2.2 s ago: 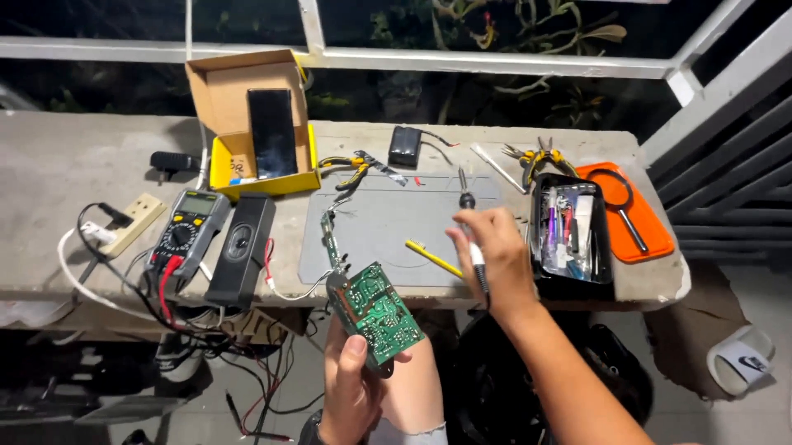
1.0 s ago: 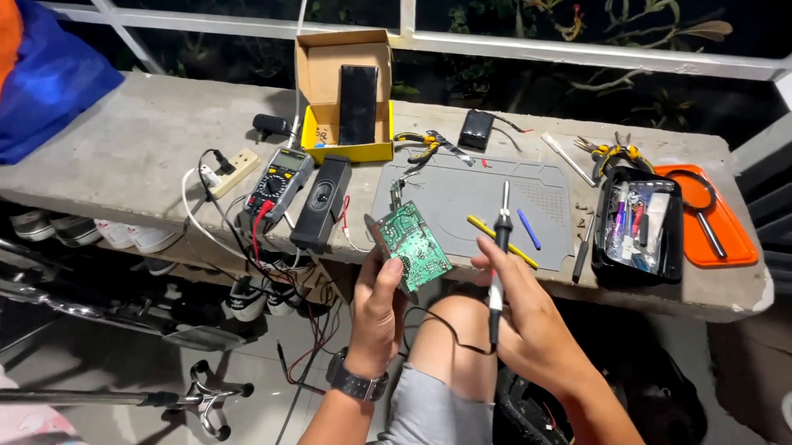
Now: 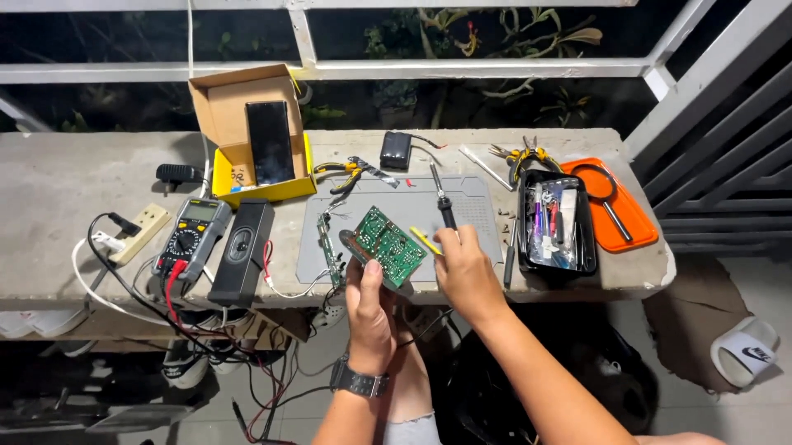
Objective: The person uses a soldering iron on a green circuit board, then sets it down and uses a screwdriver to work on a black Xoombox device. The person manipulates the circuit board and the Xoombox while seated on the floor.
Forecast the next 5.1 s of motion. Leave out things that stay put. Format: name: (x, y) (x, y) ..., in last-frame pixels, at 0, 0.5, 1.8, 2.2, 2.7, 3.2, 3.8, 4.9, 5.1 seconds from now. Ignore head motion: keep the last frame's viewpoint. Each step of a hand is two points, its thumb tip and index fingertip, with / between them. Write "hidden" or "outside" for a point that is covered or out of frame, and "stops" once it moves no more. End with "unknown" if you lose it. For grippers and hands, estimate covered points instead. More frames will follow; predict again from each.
green circuit board with black control panel: (385, 248) (400, 243) (445, 241) stops
soldering iron: (447, 216) (491, 211) (369, 292) (17, 347) (54, 250) (77, 243) hidden hidden hidden
black Xoombox speaker: (495, 389) (495, 389) (495, 389) (495, 389) (495, 389) (495, 389) (495, 389) (526, 392) (531, 407)
yellow utility knife: (427, 241) (468, 226) (475, 250) stops
blue plastic pry tool: (467, 234) (479, 225) (493, 243) stops
left hand: (374, 260)/(366, 242) (400, 256)/(378, 239) (380, 321)/(391, 297) (34, 360)/(68, 338) (64, 267)/(58, 262) (81, 260)/(63, 253) (355, 405)/(366, 385) (474, 405)/(458, 392) outside/(484, 415)
right hand: (439, 258)/(436, 240) (475, 251)/(469, 242) (376, 350)/(382, 311) (210, 436)/(192, 366) (286, 379)/(274, 370) (299, 386)/(291, 384) (472, 441)/(462, 432) (504, 420)/(498, 411) (500, 417)/(513, 415)

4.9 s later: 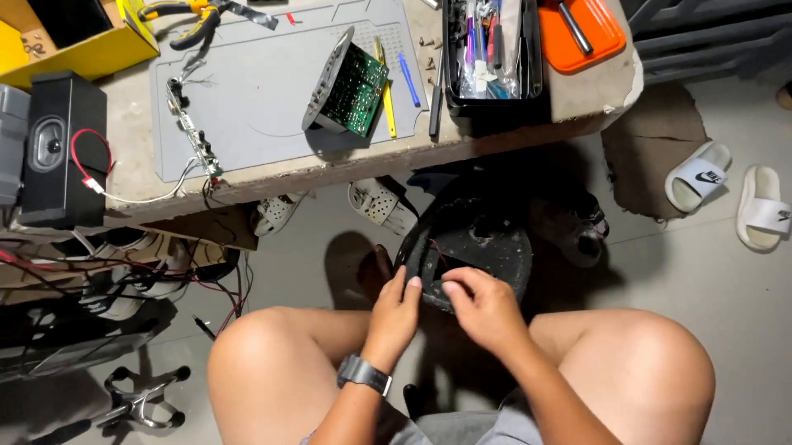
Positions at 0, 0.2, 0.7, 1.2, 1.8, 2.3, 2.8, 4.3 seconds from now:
black Xoombox speaker: (470, 253) (476, 267) (469, 269) (485, 273) (466, 269) (462, 268) (457, 262) (441, 274)
black screwdriver: (436, 103) (436, 103) (436, 103) (436, 103) (436, 103) (436, 103) (436, 103) (440, 148)
left hand: (417, 276)/(405, 266) (456, 324)/(431, 284) (502, 370)/(504, 302) (456, 316)/(443, 286) (446, 313)/(428, 278) (442, 303)/(423, 278) (455, 283)/(422, 263) (453, 299)/(433, 261)
right hand: (448, 285)/(441, 278) (444, 284)/(459, 278) (522, 273)/(529, 265) (557, 243)/(565, 231) (535, 249)/(543, 241) (539, 240)/(547, 230) (507, 182)/(498, 176) (445, 177)/(445, 166)

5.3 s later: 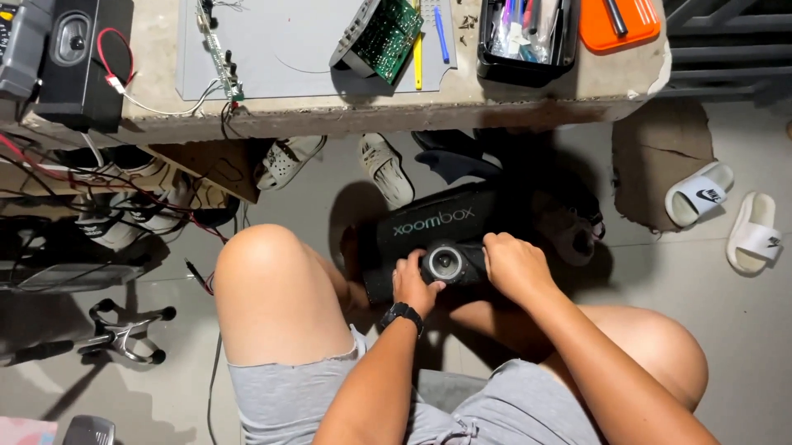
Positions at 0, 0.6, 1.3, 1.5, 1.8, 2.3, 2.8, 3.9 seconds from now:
left hand: (442, 285)/(424, 253) (442, 283)/(421, 258) (450, 295)/(437, 257) (451, 296)/(437, 256) (457, 302)/(441, 258) (452, 300)/(436, 254) (447, 274)/(435, 254) (442, 238)/(449, 229)
right hand: (488, 251)/(492, 256) (458, 244)/(456, 252) (470, 237)/(476, 242) (477, 234)/(490, 244) (480, 239)/(489, 247) (460, 233)/(471, 239) (464, 231)/(470, 231) (453, 223)/(469, 217)

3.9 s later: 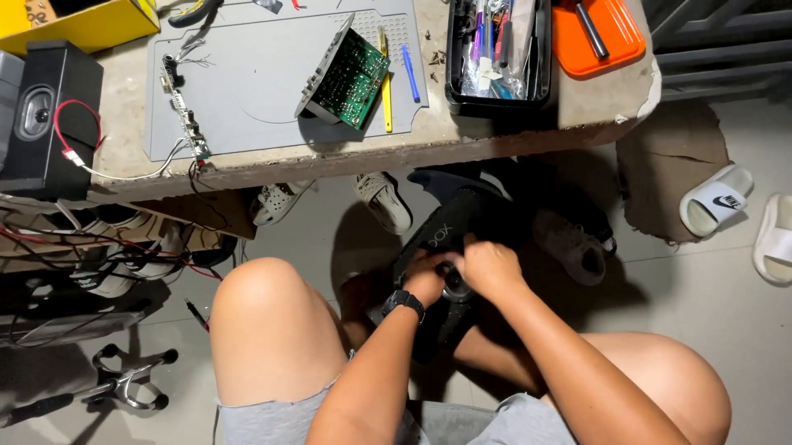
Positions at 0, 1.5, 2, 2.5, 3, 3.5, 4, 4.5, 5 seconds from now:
left hand: (446, 268)/(453, 258) (458, 267)/(457, 261) (458, 263)/(453, 256) (435, 250)/(442, 252) (414, 279)/(416, 276) (436, 292)/(436, 279) (448, 285)/(448, 282) (452, 286)/(451, 278) (445, 296)/(450, 294)
right hand: (453, 257)/(470, 249) (461, 265)/(465, 256) (465, 261)/(461, 263) (495, 254)/(491, 248) (463, 278)/(459, 272) (457, 287)/(452, 287) (445, 278)/(462, 289) (451, 283)/(463, 295) (453, 293)/(460, 299)

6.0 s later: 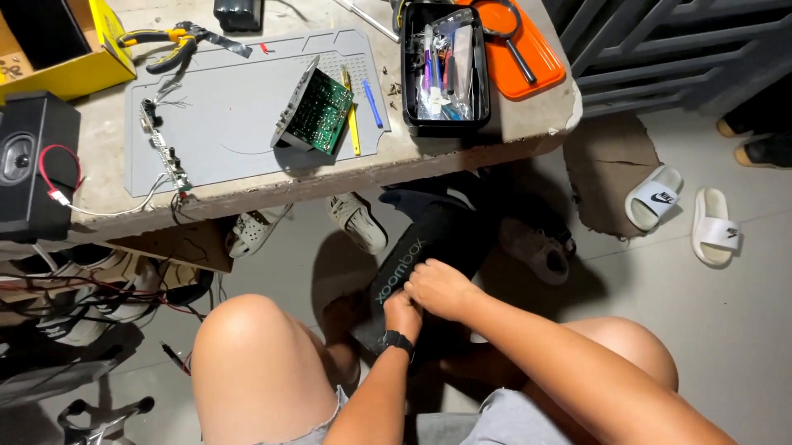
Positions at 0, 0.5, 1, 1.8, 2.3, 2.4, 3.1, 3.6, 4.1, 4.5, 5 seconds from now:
black screwdriver: hidden hidden (418, 303) (420, 302) (420, 302) (421, 302) (421, 303) (456, 285) (450, 299) (448, 301) hidden
left hand: (415, 296)/(421, 298) (422, 301)/(413, 289) (417, 300)/(411, 290) (416, 295)/(415, 291) (416, 294)/(415, 290) (419, 295)/(416, 290) (418, 295)/(417, 291) (411, 288)/(404, 291) (405, 300)/(409, 293) (427, 320)/(422, 318) (441, 312)/(446, 309)
right hand: (419, 294)/(420, 290) (423, 292)/(422, 288) (419, 295)/(419, 295) (416, 297)/(416, 295) (416, 287)/(426, 285) (420, 292)/(421, 288) (425, 295)/(421, 292) (463, 289)/(463, 283) (456, 298)/(455, 295) (458, 302)/(456, 299) (440, 300)/(459, 313)

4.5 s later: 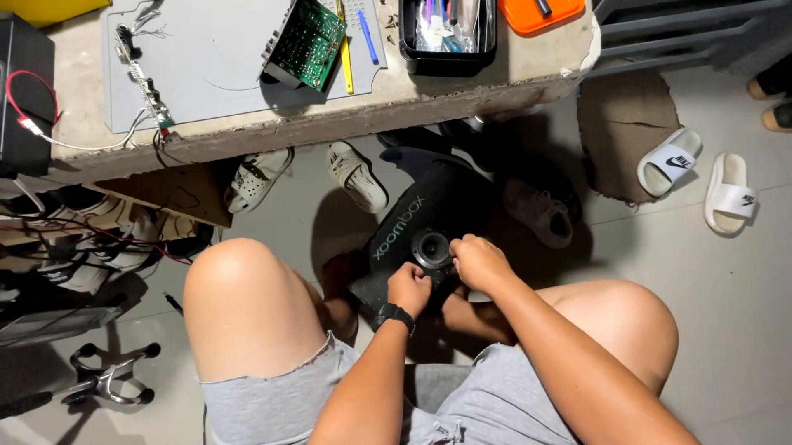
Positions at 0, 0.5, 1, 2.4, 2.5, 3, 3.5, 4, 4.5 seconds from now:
black screwdriver: (447, 258) hidden hidden hidden hidden hidden hidden hidden (465, 248)
left hand: (426, 278)/(421, 276) (440, 270)/(445, 268) (437, 272)/(438, 279) (438, 275)/(431, 270) (438, 273)/(432, 270) (438, 271)/(436, 267) (438, 269)/(440, 265) (439, 269)/(439, 265) (446, 263)/(436, 267)
right hand: (457, 260)/(455, 257) (439, 257)/(458, 271) (445, 268)/(444, 272) (444, 263)/(448, 259) (441, 274)/(438, 265) (444, 268)/(442, 264) (449, 263)/(454, 259) (461, 288)/(449, 266) (477, 251)/(473, 245)

